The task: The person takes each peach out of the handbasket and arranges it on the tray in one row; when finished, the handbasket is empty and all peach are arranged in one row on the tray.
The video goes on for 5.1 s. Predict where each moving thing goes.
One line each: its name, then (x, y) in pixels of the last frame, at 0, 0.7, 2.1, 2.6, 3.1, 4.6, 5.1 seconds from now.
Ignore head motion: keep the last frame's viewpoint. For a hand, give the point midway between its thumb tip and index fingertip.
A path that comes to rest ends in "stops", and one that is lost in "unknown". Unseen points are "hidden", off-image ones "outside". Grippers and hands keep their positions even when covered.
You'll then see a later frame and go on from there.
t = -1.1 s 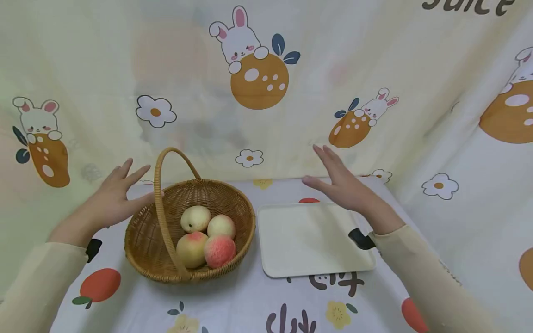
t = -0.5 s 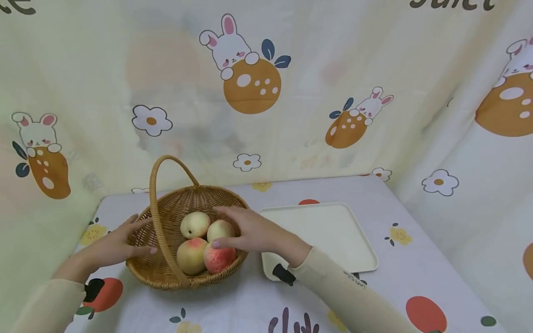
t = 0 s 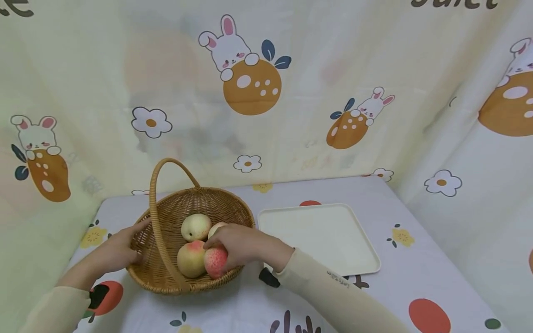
red peach: (217, 261) (228, 220) (280, 235) (275, 236) stops
pale peach with pink blush: (219, 232) (219, 232) (219, 232) (219, 232) (221, 239) (295, 204) (306, 229)
right hand: (222, 257) (236, 215) (285, 229) (264, 210) (223, 228) (298, 204) (308, 229)

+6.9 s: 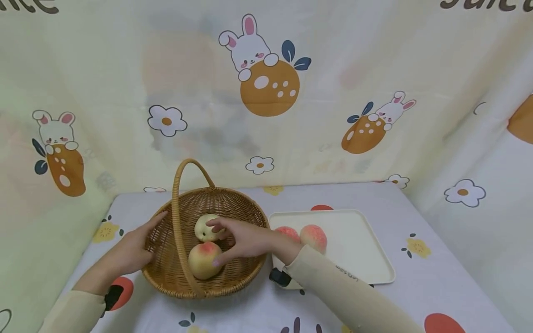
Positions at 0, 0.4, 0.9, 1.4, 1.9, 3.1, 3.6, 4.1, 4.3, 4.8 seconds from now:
large yellow peach: (205, 260) (205, 261) (206, 266) (208, 270) (207, 270) (343, 226) (342, 235) stops
right hand: (221, 239) (219, 253) (219, 261) (220, 265) (216, 265) (346, 217) (347, 229) (332, 214) (300, 200) (222, 198)

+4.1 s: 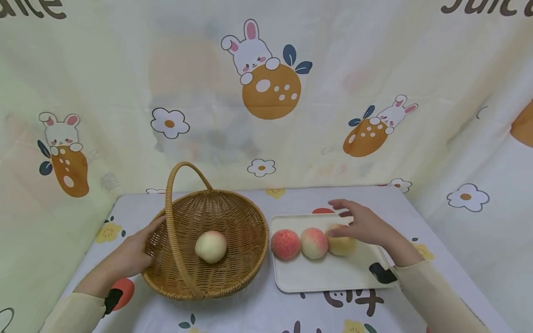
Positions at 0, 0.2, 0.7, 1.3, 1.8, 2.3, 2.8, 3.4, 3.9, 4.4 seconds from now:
cream peach with pink side: (211, 247) (211, 247) (211, 247) (208, 246) (205, 249) (215, 215) (313, 201) (366, 213) (369, 235) (369, 239)
right hand: (333, 217) (301, 203) (223, 200) (218, 232) (213, 247) (228, 216) (318, 199) (364, 209) (368, 231) (371, 237)

